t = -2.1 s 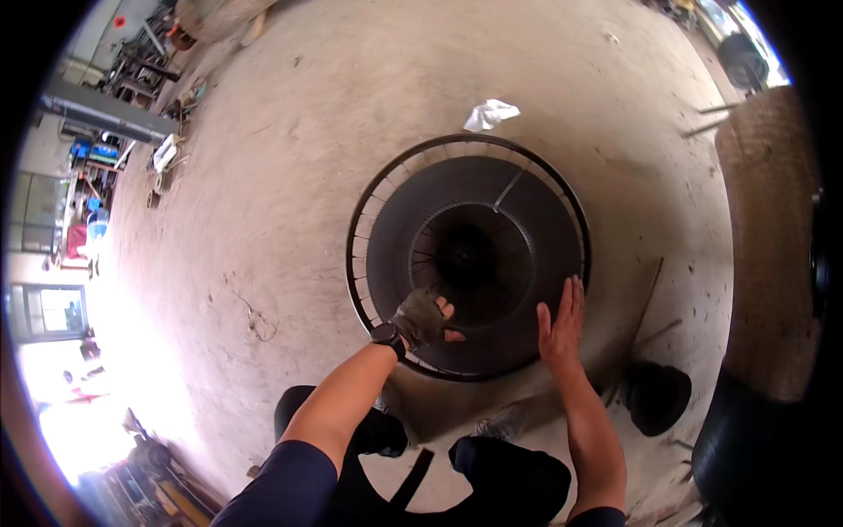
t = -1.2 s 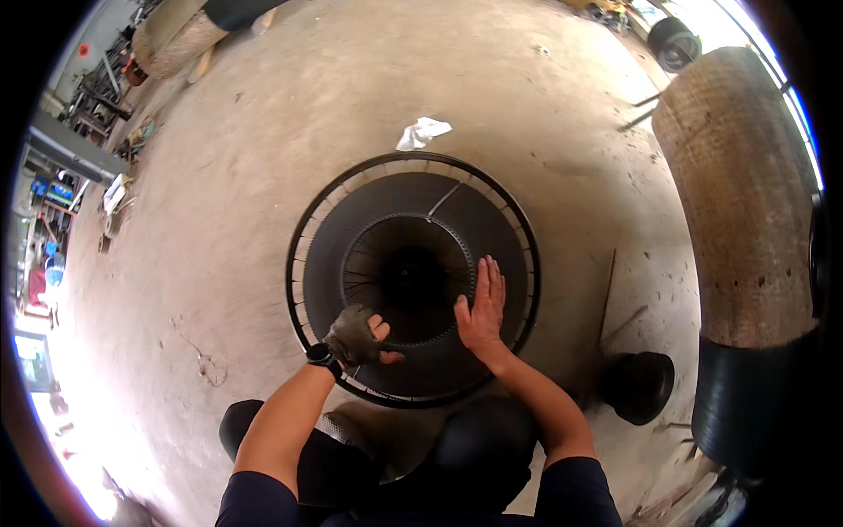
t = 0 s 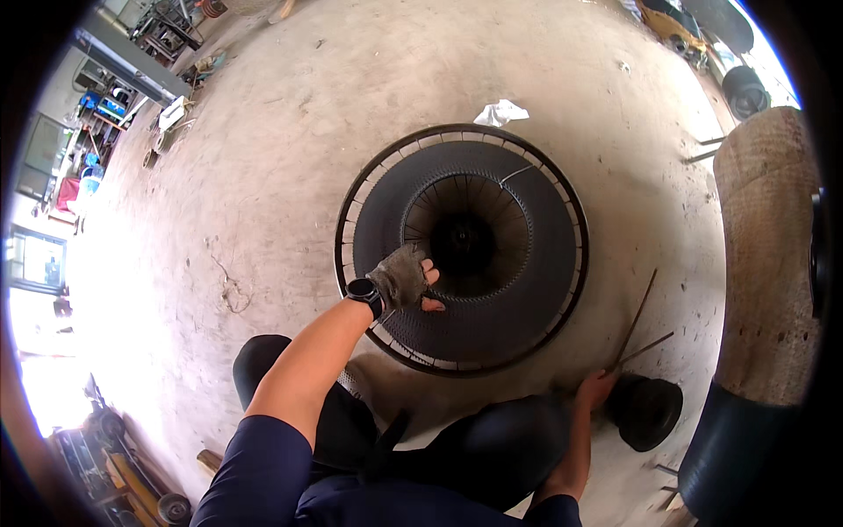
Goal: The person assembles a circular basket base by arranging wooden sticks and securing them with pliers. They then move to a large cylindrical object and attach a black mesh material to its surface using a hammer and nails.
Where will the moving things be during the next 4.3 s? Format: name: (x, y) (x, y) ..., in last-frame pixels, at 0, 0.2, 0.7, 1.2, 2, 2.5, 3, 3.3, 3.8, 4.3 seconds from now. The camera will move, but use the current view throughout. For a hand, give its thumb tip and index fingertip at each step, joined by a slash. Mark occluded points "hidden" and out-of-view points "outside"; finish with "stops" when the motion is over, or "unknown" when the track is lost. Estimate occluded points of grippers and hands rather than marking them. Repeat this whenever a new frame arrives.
long rusty-brown flat stick: (636, 320) (635, 322) (641, 320) (528, 203) (463, 234) (458, 246) (487, 229) (466, 230) (469, 233) (471, 226)
long rusty-brown flat stick: (643, 350) (638, 358) (632, 316) stops
left hand: (439, 311)/(424, 279) (441, 309)/(426, 276) (443, 310)/(425, 279) (450, 298)/(436, 264) (466, 392)/(455, 387) (464, 388)/(467, 384) (465, 385)/(457, 381) (461, 388)/(454, 384) (464, 380)/(456, 378) (454, 378)/(450, 374)
right hand: (601, 371)/(611, 371) (590, 367)/(599, 370) (592, 359)/(597, 354) (579, 284)/(580, 276) (528, 242)/(531, 237) (489, 255)/(488, 249) (480, 229)/(485, 232) (463, 238)/(467, 245) stops

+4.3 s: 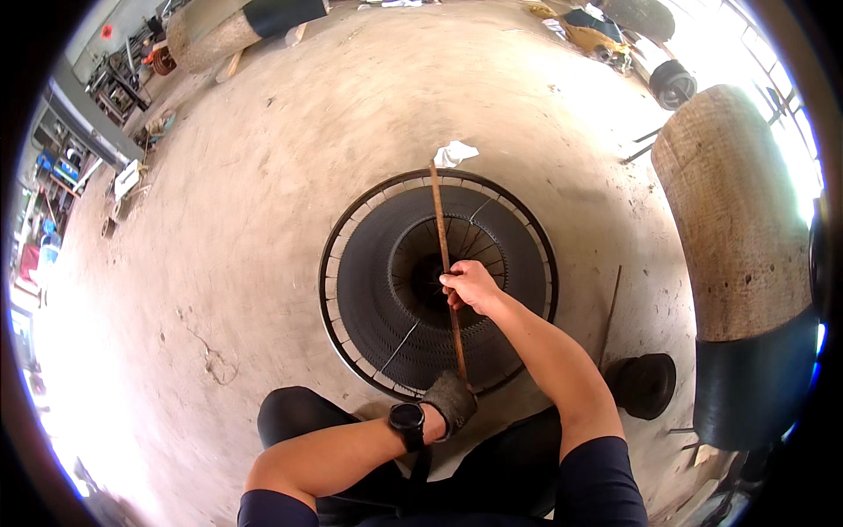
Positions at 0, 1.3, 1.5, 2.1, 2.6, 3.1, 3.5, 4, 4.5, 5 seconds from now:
long rusty-brown flat stick: (445, 263) (440, 276) (445, 275) (450, 276) (446, 277) (450, 346) stops
long rusty-brown flat stick: (610, 318) (593, 305) (605, 253) (443, 271) (436, 273) (428, 273) stops
rusty metal pulley wheel: (647, 386) (647, 386) (647, 386) (647, 386) (647, 386) (647, 386) (643, 383) (656, 381) (630, 445) (607, 413)
left hand: (459, 405)/(453, 403) (459, 434)/(455, 416) (467, 427)/(468, 416) (465, 414)/(461, 411) (459, 415)/(455, 410) (450, 433)/(449, 414) (467, 433)/(462, 415) (479, 406)/(467, 383) (259, 303)/(255, 321) (276, 331)/(270, 343)
right hand: (443, 277)/(446, 283) (593, 351)/(598, 351) (606, 314)/(609, 306) (489, 273)/(472, 253) (476, 275)/(464, 256) (643, 328)/(658, 317) (616, 390)/(651, 378) (643, 382)/(655, 371) (630, 437)/(627, 434) (602, 437)/(615, 416)

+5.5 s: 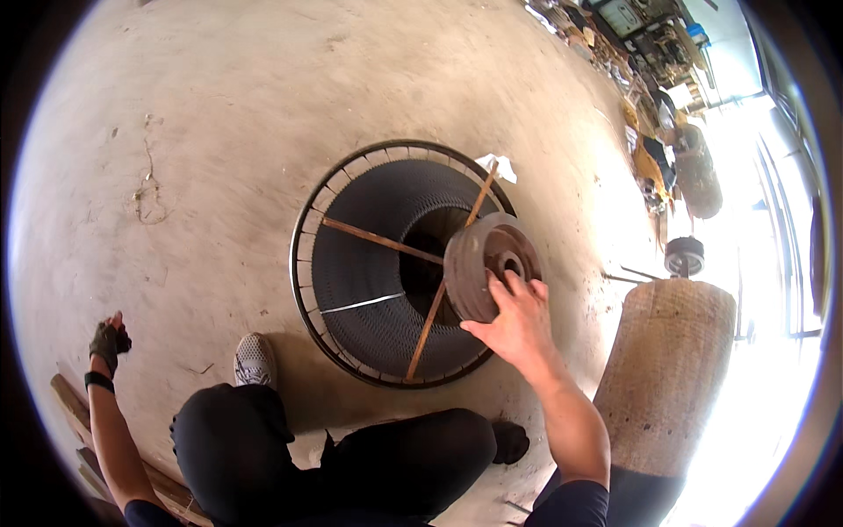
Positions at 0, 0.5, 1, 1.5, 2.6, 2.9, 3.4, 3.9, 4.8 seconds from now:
rusty metal pulley wheel: (491, 267) (457, 259) (481, 265) stops
dark-handled pliers: (471, 429) (471, 429) (471, 429) (458, 428) (505, 358) (479, 384) (506, 383) (483, 368) (484, 385)
roll of black mesh: (402, 265) (402, 265) (402, 265) (402, 265) (402, 265) (412, 268) (418, 277) stops
left hand: (116, 310)/(115, 327) (133, 298)/(132, 312) (344, 303)/(342, 282) (379, 338)/(365, 316) (349, 320)/(327, 300) (360, 321)/(342, 298) (361, 319)/(345, 296) (349, 313)/(329, 295) (423, 361)/(436, 354)
right hand: (471, 329)/(492, 275) (437, 320)/(446, 278) (444, 445)/(463, 440) (436, 442)/(445, 433) (478, 351)/(473, 353) (450, 376)/(443, 375) (463, 399)/(475, 385) (453, 385)/(458, 378) (450, 405)/(454, 388)

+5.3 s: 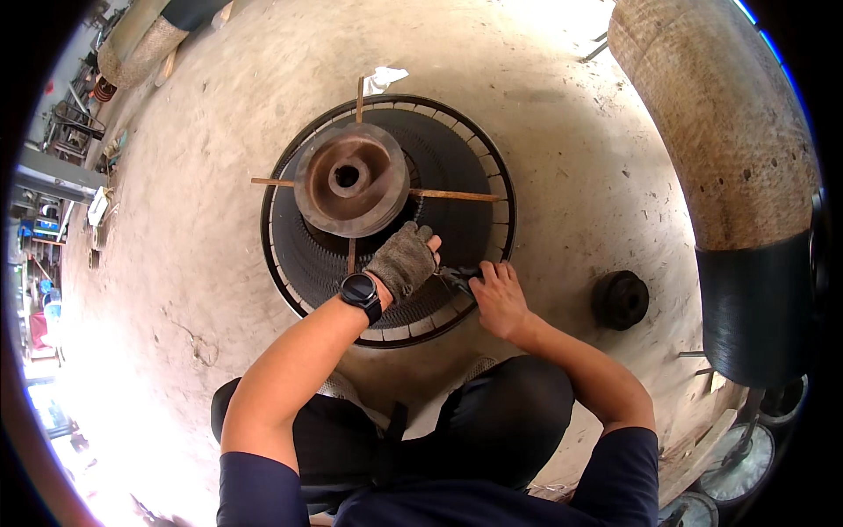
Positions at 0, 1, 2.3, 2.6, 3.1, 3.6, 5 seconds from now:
dark-handled pliers: (460, 277) (504, 311) (502, 303) (529, 275) (544, 206) (517, 243) (515, 192)
thin silver binding strap: (439, 273) hidden hidden (270, 257) hidden hidden hidden
left hand: (427, 263)/(425, 258) (406, 234)/(412, 222) (437, 177)/(452, 167) (151, 233)/(141, 221) (259, 507)/(237, 502) (229, 412)/(221, 403) (438, 326)/(440, 319)
right hand: (484, 303)/(478, 287) (528, 336)/(519, 320) (526, 315)/(520, 305) (536, 297)/(531, 288) (518, 215)/(525, 221) (509, 257)/(512, 263) (530, 224)/(524, 197)

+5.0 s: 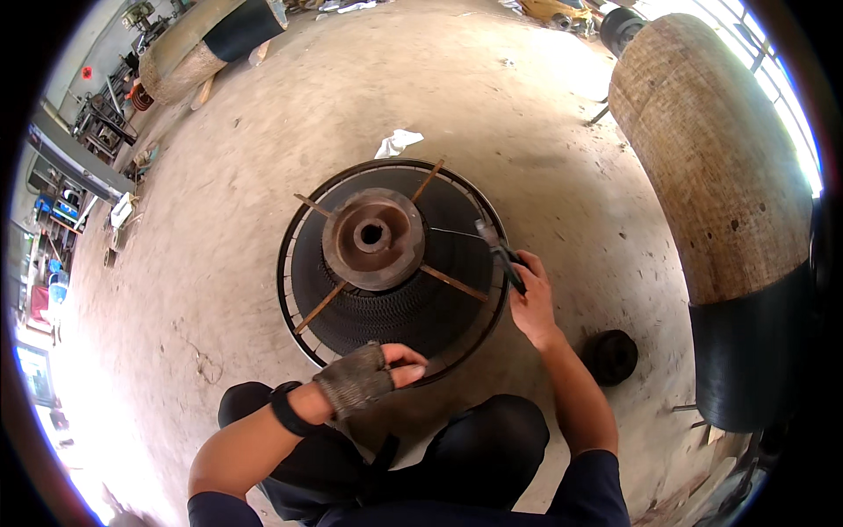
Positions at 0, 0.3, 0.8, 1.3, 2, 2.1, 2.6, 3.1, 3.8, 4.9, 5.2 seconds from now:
dark-handled pliers: (503, 257) (526, 246) (520, 280) (514, 315) (471, 311) (475, 306) (471, 304) (484, 317) (499, 349) (454, 286) (460, 290)
thin silver binding strap: (456, 233) (456, 233) (456, 233) (456, 233) (456, 233) (456, 233) (456, 233) (456, 233) (456, 233) (400, 289) (381, 289)
left hand: (421, 369)/(426, 365) (356, 354)/(367, 355) (376, 369)/(383, 368) (388, 365)/(393, 365) (388, 387)/(390, 380) (387, 388)/(388, 379) (403, 406)/(397, 395) (456, 397)/(460, 382) (447, 364)/(457, 349) (457, 359)/(463, 346) (459, 358)/(464, 347)
right hand: (516, 286)/(510, 262) (511, 264)/(508, 258) (505, 287)/(508, 292) (500, 329)/(509, 324) (495, 327)/(495, 318) (499, 324)/(497, 316) (501, 318)/(498, 312) (506, 345)/(502, 321) (518, 372)/(519, 363) (482, 306)/(477, 294) (492, 313)/(485, 302)

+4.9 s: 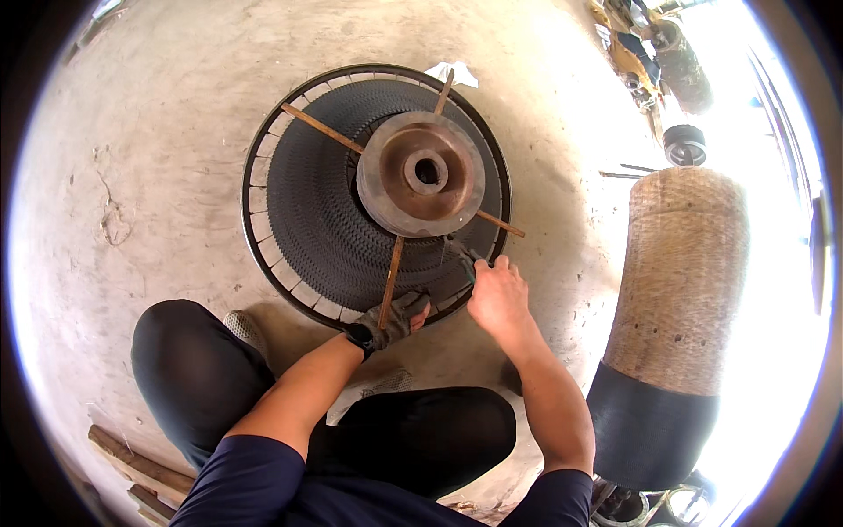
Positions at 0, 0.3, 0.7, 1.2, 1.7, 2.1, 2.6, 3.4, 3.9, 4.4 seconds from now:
dark-handled pliers: (465, 256) (482, 269) (571, 360) (409, 516) (469, 279) (446, 262) (433, 254) (440, 270) (435, 274) (435, 287)
thin silver binding strap: (445, 245) (442, 241) (524, 269) hidden hidden hidden hidden hidden hidden hidden
right hand: (483, 290)/(484, 275) (502, 306)/(503, 293) (549, 381)/(556, 373) (418, 514)/(419, 515) (463, 307)/(475, 294) (447, 293)/(456, 281) (443, 282)/(449, 282) (449, 299)/(455, 296) (444, 309)/(447, 300) (446, 317)/(440, 305)

